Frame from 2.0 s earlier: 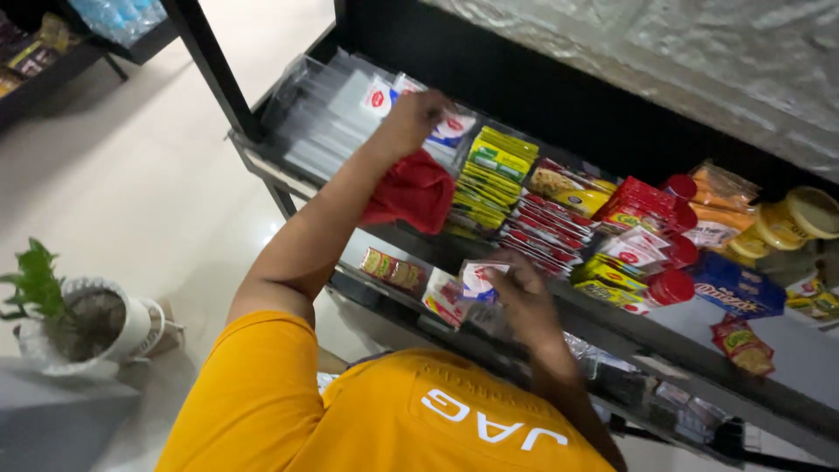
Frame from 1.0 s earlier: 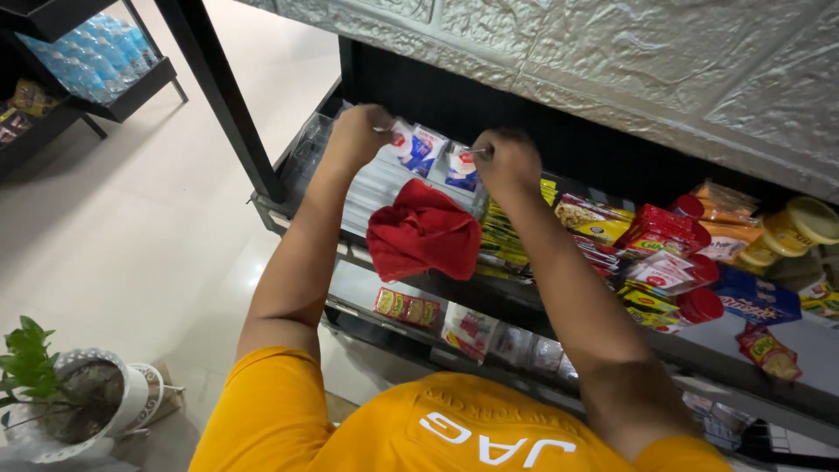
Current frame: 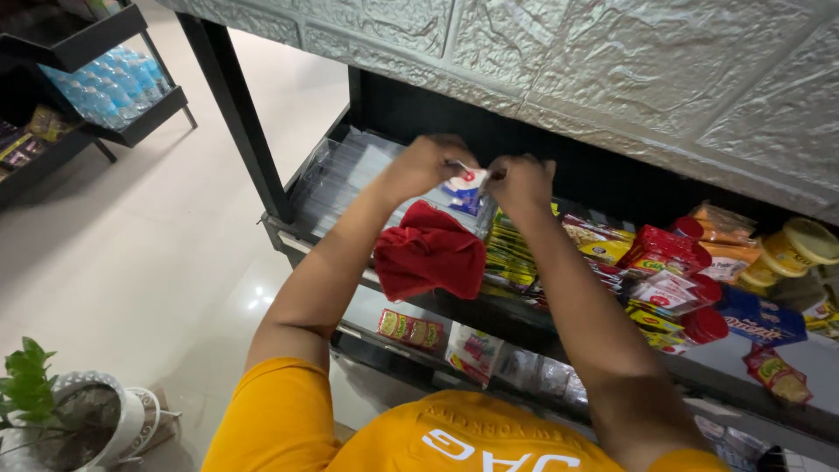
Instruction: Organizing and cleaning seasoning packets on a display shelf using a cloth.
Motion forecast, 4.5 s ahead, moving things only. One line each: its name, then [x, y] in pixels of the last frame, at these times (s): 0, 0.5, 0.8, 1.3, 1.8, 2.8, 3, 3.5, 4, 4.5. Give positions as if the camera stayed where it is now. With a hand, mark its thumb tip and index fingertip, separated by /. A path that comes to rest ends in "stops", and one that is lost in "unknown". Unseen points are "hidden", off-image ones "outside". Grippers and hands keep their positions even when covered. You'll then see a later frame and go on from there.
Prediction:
red Ginisa seasoning packet: [777, 375] [777, 375] [777, 375] [777, 375] [777, 375] [798, 385] [762, 366] [714, 371] [738, 374] [774, 352]
left hand: [464, 178]/[474, 169] [464, 210]/[472, 191] [458, 200]/[457, 195] [465, 194]/[471, 192] [476, 190]/[478, 156] [632, 301]/[660, 288] [659, 302]/[706, 297] [678, 303]/[680, 298] [673, 304]/[690, 282] [682, 313]/[706, 270]
right hand: [490, 175]/[494, 174] [490, 172]/[488, 166] [486, 171]/[486, 166] [488, 176]/[486, 169] [516, 174]/[503, 167] [800, 409]/[829, 399] [745, 391]/[784, 368] [719, 397]/[747, 373] [736, 398]/[763, 376] [764, 363]/[769, 345]

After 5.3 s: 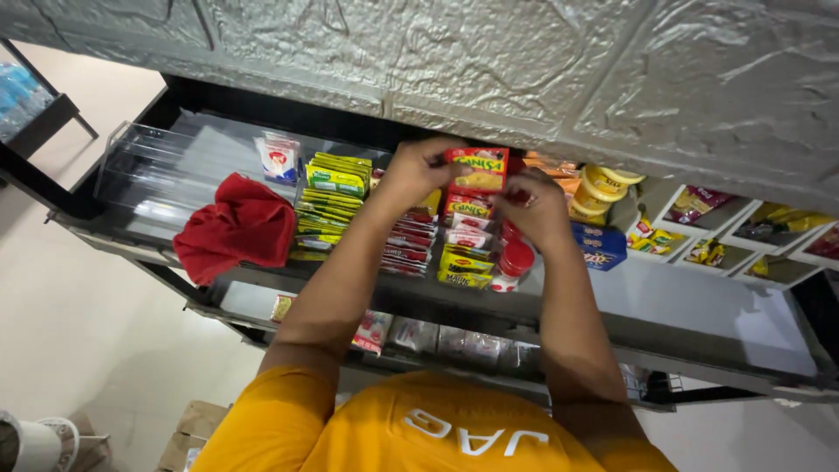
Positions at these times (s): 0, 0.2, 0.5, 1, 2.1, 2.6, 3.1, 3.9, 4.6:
red Ginisa seasoning packet: [477, 169] [484, 184] [487, 194] [485, 194] [478, 199] [440, 229] stops
clear tray filled with seasoning packets: [408, 226] [408, 226] [408, 226] [408, 226] [408, 226] [408, 226] [388, 233] [390, 203] [401, 172]
left hand: [466, 174]/[464, 152] [470, 190]/[471, 168] [471, 195]/[482, 178] [473, 202]/[480, 197] [460, 195]/[464, 186] [341, 282]/[337, 273] [369, 296]/[351, 280] [371, 265]/[358, 248] [382, 242]/[377, 212]
right hand: [488, 202]/[503, 189] [490, 212]/[503, 191] [490, 212]/[502, 183] [493, 210]/[500, 197] [493, 208]/[498, 204] [472, 285]/[468, 277] [425, 325]/[434, 303] [416, 279]/[432, 265] [417, 261]/[445, 224]

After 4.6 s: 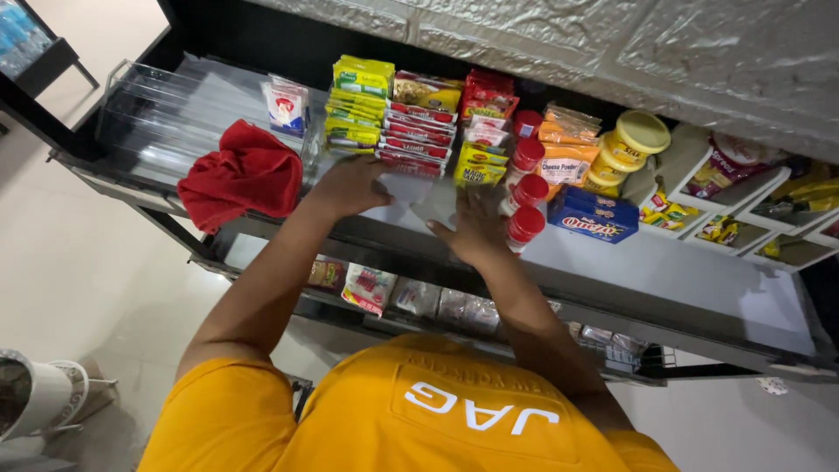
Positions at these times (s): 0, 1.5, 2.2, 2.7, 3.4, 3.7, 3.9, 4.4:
red cloth: [241, 176] [154, 193] [77, 271] outside outside [53, 469] [266, 377] [281, 389]
white and blue seasoning packet: [286, 106] [286, 106] [369, 151] [393, 180] stops
clear tray filled with seasoning packets: [419, 126] [450, 127] stops
mostly empty clear plastic divider tray: [197, 128] [249, 146] [357, 188] [374, 187] [395, 190] stops
strip of red Ginisa packets: [325, 274] [325, 274] [325, 274] [325, 274] [325, 274] [325, 274] [325, 274] [331, 254]
left hand: [395, 203]/[391, 174] [114, 216]/[143, 218] [37, 308]/[58, 299] outside outside outside/[59, 465] [325, 411]/[305, 385] [264, 380]/[270, 385]
right hand: [430, 224]/[461, 189] [273, 214]/[275, 194] [361, 236]/[373, 237] [369, 269]/[365, 254] [260, 446]/[251, 438] [244, 375]/[233, 393] [260, 347]/[233, 370] [362, 270]/[357, 261]

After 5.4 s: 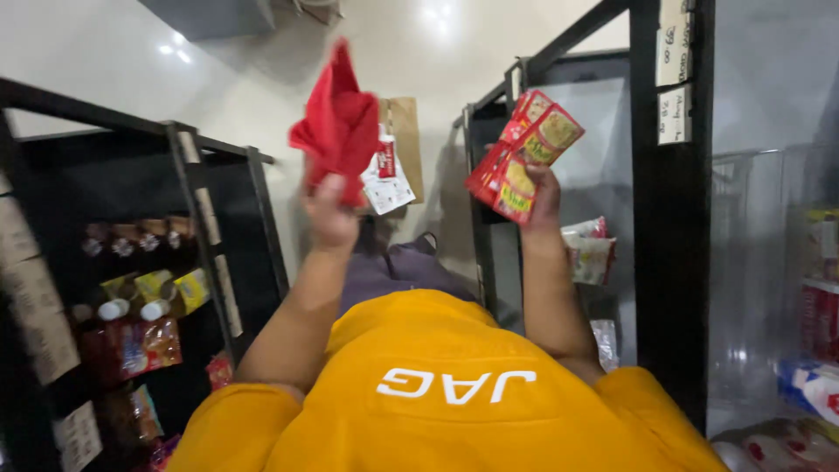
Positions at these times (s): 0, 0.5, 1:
red cloth: [337, 125] [453, 177] [367, 147]
strip of red Ginisa packets: [523, 155] [480, 199] [463, 257]
left hand: [347, 187]/[331, 159] [465, 251]/[461, 190] [349, 155]/[356, 107]
right hand: [523, 169]/[520, 147] [467, 205]/[459, 182] [477, 272]/[471, 248]

